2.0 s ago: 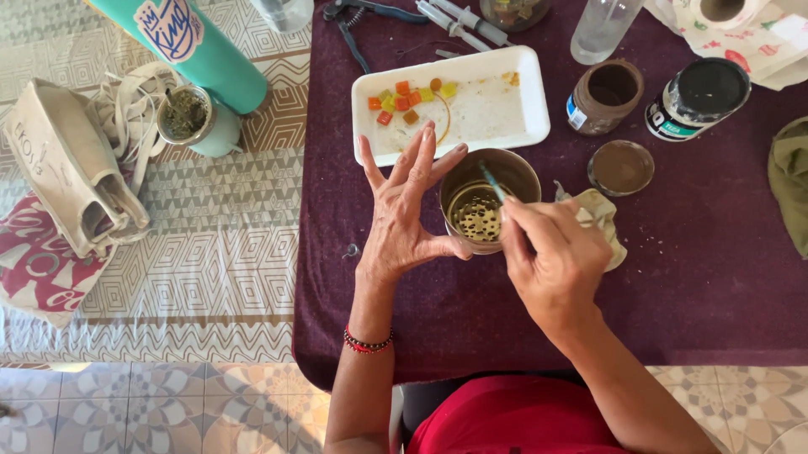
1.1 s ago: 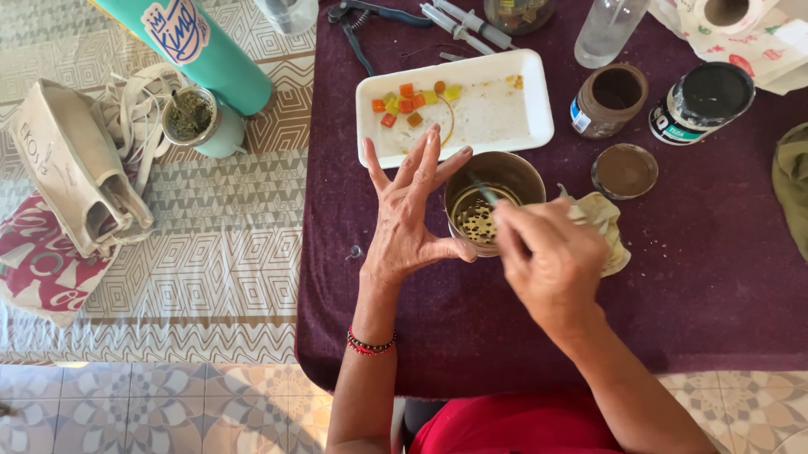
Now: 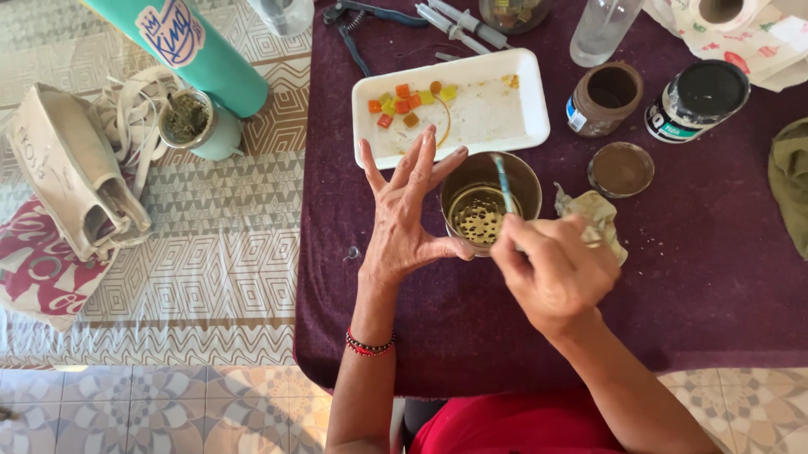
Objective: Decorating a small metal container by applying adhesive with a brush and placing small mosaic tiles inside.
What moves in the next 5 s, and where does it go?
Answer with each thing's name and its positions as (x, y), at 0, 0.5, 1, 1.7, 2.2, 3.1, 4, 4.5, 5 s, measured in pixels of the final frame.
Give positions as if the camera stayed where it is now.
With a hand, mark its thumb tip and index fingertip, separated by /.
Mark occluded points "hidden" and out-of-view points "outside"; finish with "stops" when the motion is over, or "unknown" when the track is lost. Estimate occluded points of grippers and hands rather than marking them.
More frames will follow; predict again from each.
teal-handled paintbrush: (509, 202) (531, 204) (504, 210) (549, 211) (617, 201) (620, 166) (601, 143) (606, 131) (589, 139)
left hand: (473, 271)/(432, 133) (474, 275)/(431, 133) (475, 271)/(432, 132) (476, 260)/(426, 138) (458, 244)/(429, 137) (461, 217)/(416, 131) (442, 180)/(369, 117) stops
right hand: (511, 219)/(508, 225) (532, 210)/(527, 216) (500, 238)/(501, 237) (551, 222)/(555, 231) (663, 205)/(675, 213) (653, 145)/(641, 150) (624, 118)/(616, 106) (631, 107)/(627, 100) (612, 116)/(606, 111)

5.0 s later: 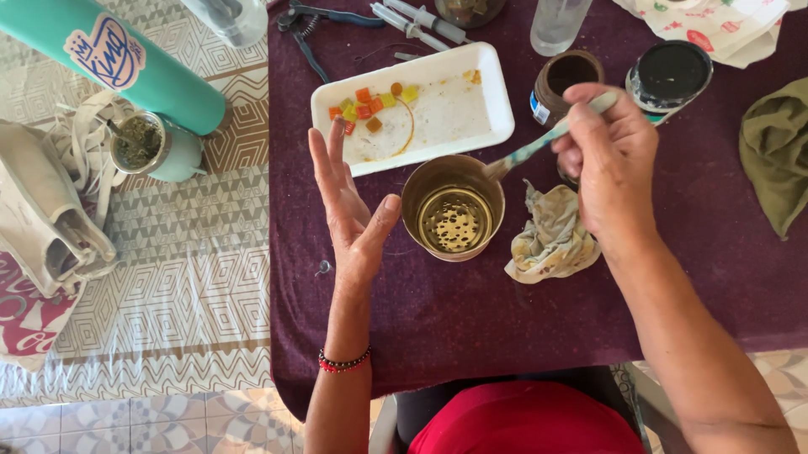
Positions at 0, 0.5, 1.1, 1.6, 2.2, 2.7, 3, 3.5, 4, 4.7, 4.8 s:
teal-handled paintbrush: (550, 136) (582, 142) (574, 163) (570, 191) (554, 274) (604, 81) (602, 81) (664, 63) (652, 75) (575, 207) (569, 204)
left hand: (394, 196)/(311, 133) (397, 197)/(311, 132) (400, 201)/(315, 133) (399, 200)/(317, 134) (401, 200)/(324, 133) (390, 197)/(325, 134) (386, 197)/(320, 133) (392, 196)/(324, 132) (394, 195)/(328, 133) stops
right hand: (571, 110)/(565, 105) (611, 110)/(603, 102) (600, 131)/(589, 126) (598, 158)/(590, 154) (560, 303)/(566, 296) (604, 70)/(604, 71) (596, 68)/(595, 72) (721, 40)/(698, 59) (664, 71)/(674, 76) (627, 179)/(605, 194) (613, 176)/(596, 191)

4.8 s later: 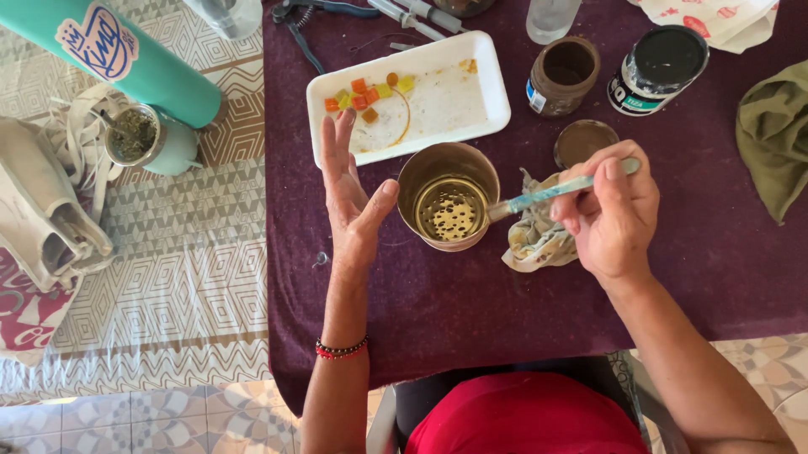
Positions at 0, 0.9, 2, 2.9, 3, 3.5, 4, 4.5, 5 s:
teal-handled paintbrush: (563, 189) (564, 141) (540, 119) (455, 179) (479, 169) (473, 162) (481, 159) (475, 180) (470, 184)
left hand: (393, 182)/(326, 119) (393, 183)/(325, 118) (344, 178)/(304, 127) (310, 167)/(264, 149) (311, 166)/(263, 148) (316, 164)/(271, 147) (319, 165)/(271, 146) (319, 165)/(273, 146) (317, 171)/(274, 146)
right hand: (607, 160)/(590, 176) (607, 114)/(589, 130) (570, 108)/(571, 116) (476, 172)/(474, 171) (499, 160)/(501, 160) (492, 158)/(494, 158) (502, 153)/(503, 160) (497, 175)/(498, 182) (494, 169)/(499, 174)

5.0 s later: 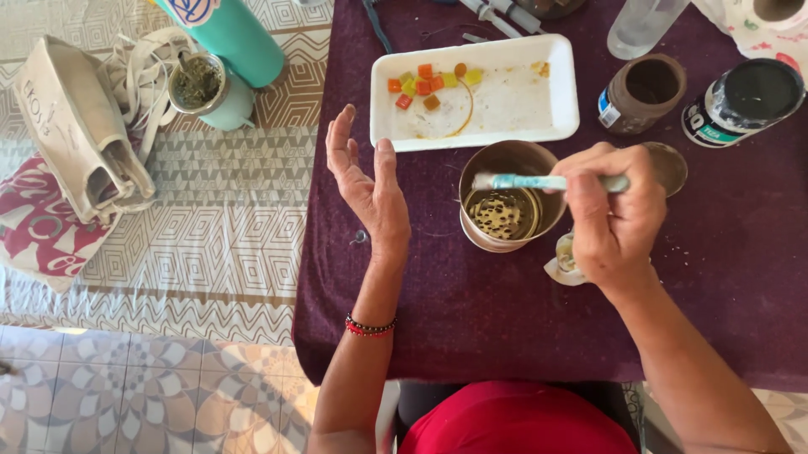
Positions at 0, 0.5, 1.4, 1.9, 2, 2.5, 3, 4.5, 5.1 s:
teal-handled paintbrush: (549, 183) (544, 201) (556, 194) (560, 201) (566, 192) (535, 185) (565, 195) (540, 312) (545, 316)
right hand: (580, 171)/(581, 178) (572, 183)/(569, 190) (584, 182)/(584, 189) (587, 180)/(584, 190) (605, 172)/(603, 180) (560, 158)/(550, 170) (597, 163)/(582, 176) (541, 350)/(547, 345) (553, 351)/(551, 345)

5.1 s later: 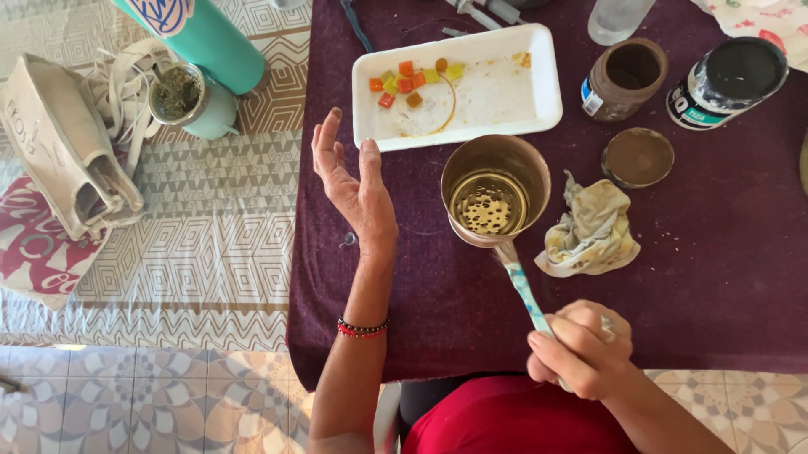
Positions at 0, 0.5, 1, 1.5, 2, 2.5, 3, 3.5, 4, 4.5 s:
teal-handled paintbrush: (532, 309) (550, 304) (579, 286) (631, 263) (634, 209) (646, 167) (613, 177) (603, 192) (531, 168) (500, 191)
left hand: (366, 146)/(334, 116) (369, 144)/(337, 116) (373, 140)/(336, 116) (369, 145)/(340, 114) (371, 144)/(341, 113) (369, 145)/(336, 116) (373, 144)/(343, 115) (424, 156)/(385, 102) (429, 154)/(390, 94) (447, 164)/(379, 84)
right hand: (541, 343)/(539, 338) (558, 325)/(551, 320) (580, 330)/(579, 307) (674, 300)/(655, 287) (678, 217)/(661, 222) (701, 173)/(678, 174) (644, 168)/(629, 187) (611, 214)/(615, 185) (547, 177)/(538, 161) (504, 196)/(498, 187)

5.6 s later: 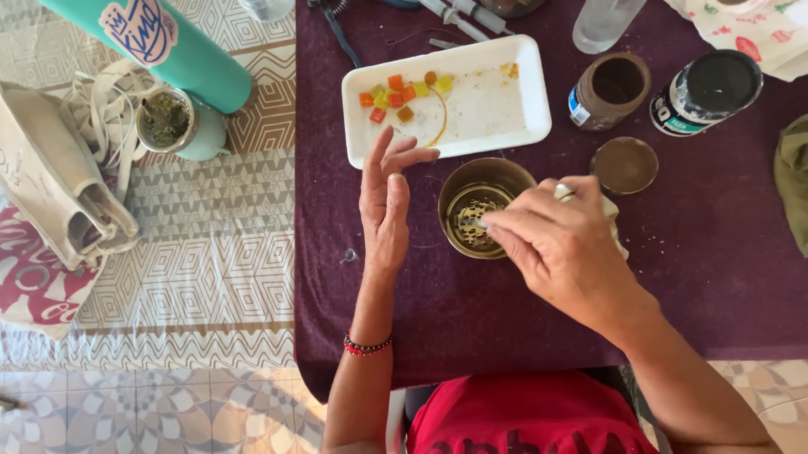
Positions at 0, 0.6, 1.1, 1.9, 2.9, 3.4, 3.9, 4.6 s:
teal-handled paintbrush: (485, 224) (515, 200) (508, 205) (482, 223) (488, 242) (447, 218) (453, 196) (447, 200)
small metal can with perforated gold bottom: (487, 208) (487, 208) (487, 208) (487, 208) (448, 205) (438, 206) stops
left hand: (395, 178)/(388, 130) (388, 181)/(395, 132) (390, 178)/(398, 130) (384, 181)/(399, 132) (362, 224)/(372, 123) (317, 224)/(326, 128) (323, 220)/(325, 129) (329, 216)/(327, 129)
right hand: (488, 227)/(485, 219) (516, 205)/(519, 198) (509, 219)/(511, 211) (491, 236)/(483, 225) (500, 247)/(489, 239) (453, 226)/(442, 211) (460, 200)/(455, 194) (448, 211)/(447, 203)

